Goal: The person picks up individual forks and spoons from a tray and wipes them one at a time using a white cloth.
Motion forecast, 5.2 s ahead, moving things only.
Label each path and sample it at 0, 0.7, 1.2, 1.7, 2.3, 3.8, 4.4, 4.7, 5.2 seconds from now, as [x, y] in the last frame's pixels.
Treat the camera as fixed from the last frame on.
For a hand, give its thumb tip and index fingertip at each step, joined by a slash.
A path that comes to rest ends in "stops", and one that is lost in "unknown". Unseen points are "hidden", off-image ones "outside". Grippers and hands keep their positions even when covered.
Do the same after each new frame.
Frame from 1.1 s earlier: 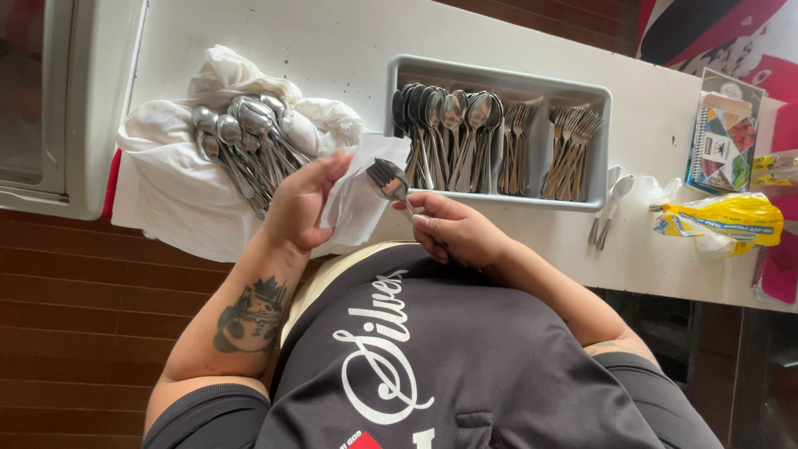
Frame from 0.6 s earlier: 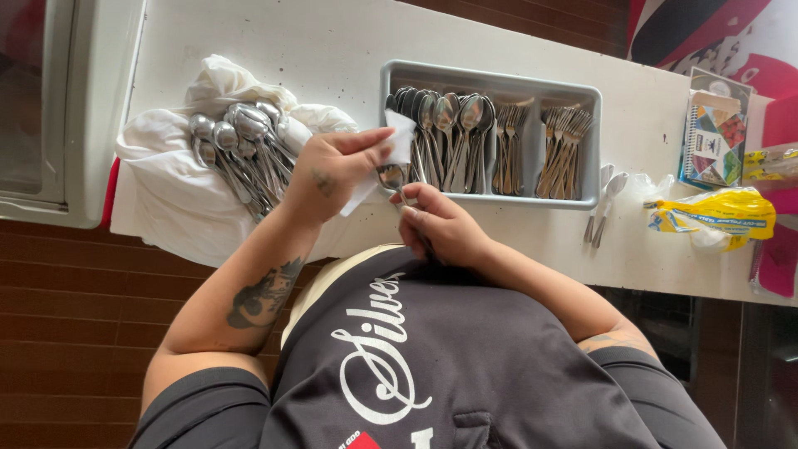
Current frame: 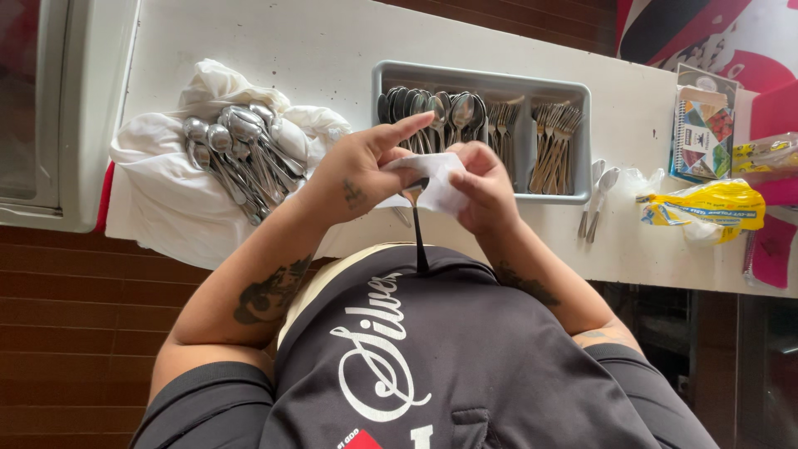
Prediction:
metal spoon and fork pair: [415, 212] [413, 213] [422, 216] [423, 215] [427, 214] [389, 177] [396, 171] [392, 173] [391, 179]
white paper napkin: [433, 178] [413, 175] [392, 206] [426, 193] [425, 196] [372, 158] [377, 154] [375, 161] [371, 159]
left hand: [418, 174]/[428, 113] [403, 168]/[416, 90] [401, 138]/[442, 157] [426, 172]/[432, 176] [402, 234]/[404, 228] [365, 149]/[375, 146] [373, 156]/[378, 137] [367, 151]/[372, 137] [377, 162]/[388, 155]
right hand: [454, 170]/[454, 169] [425, 213]/[424, 185] [427, 165]/[433, 159] [432, 159]/[438, 161] [433, 168]/[445, 160] [409, 213]/[408, 228] [430, 197]/[420, 221] [425, 197]/[420, 215] [416, 213]/[416, 212]

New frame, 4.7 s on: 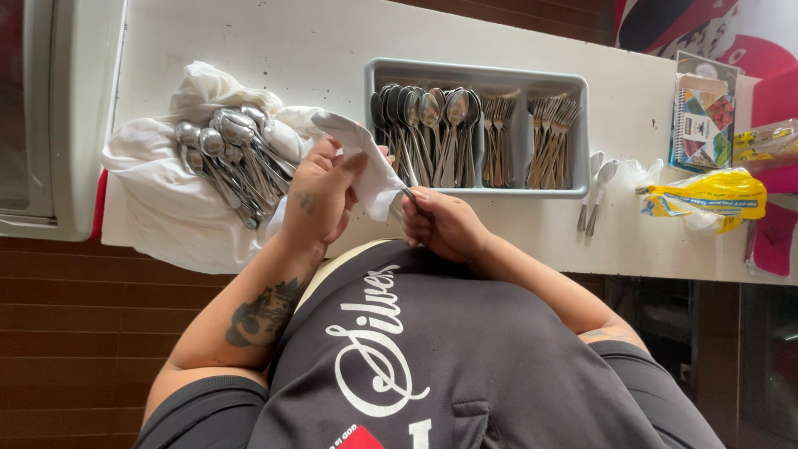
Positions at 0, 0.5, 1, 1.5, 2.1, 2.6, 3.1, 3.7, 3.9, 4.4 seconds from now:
metal spoon and fork pair: [385, 171] [385, 177] [389, 173] [388, 170] [387, 166] [390, 164] [385, 167] [396, 176] [393, 175] [406, 180]
white paper napkin: [368, 160] [364, 157] [366, 153] [364, 148] [363, 144] [365, 141] [367, 144] [374, 151] [368, 149] [383, 157]
left hand: [358, 150]/[364, 135] [370, 161]/[381, 153] [376, 158]/[384, 156] [376, 153]/[386, 152] [381, 154]/[390, 154] [384, 161]/[394, 160] [387, 164]/[396, 165] [392, 168]/[402, 168] [392, 169]/[398, 168] [405, 179]/[410, 176]
right hand: [420, 194]/[415, 213] [411, 211]/[411, 210] [430, 192]/[422, 222] [412, 196]/[410, 196] [415, 194]/[417, 194] [422, 195]/[420, 216] [420, 208]/[411, 213] [434, 207]/[425, 231] [417, 212]/[417, 214] [433, 216]/[427, 219]

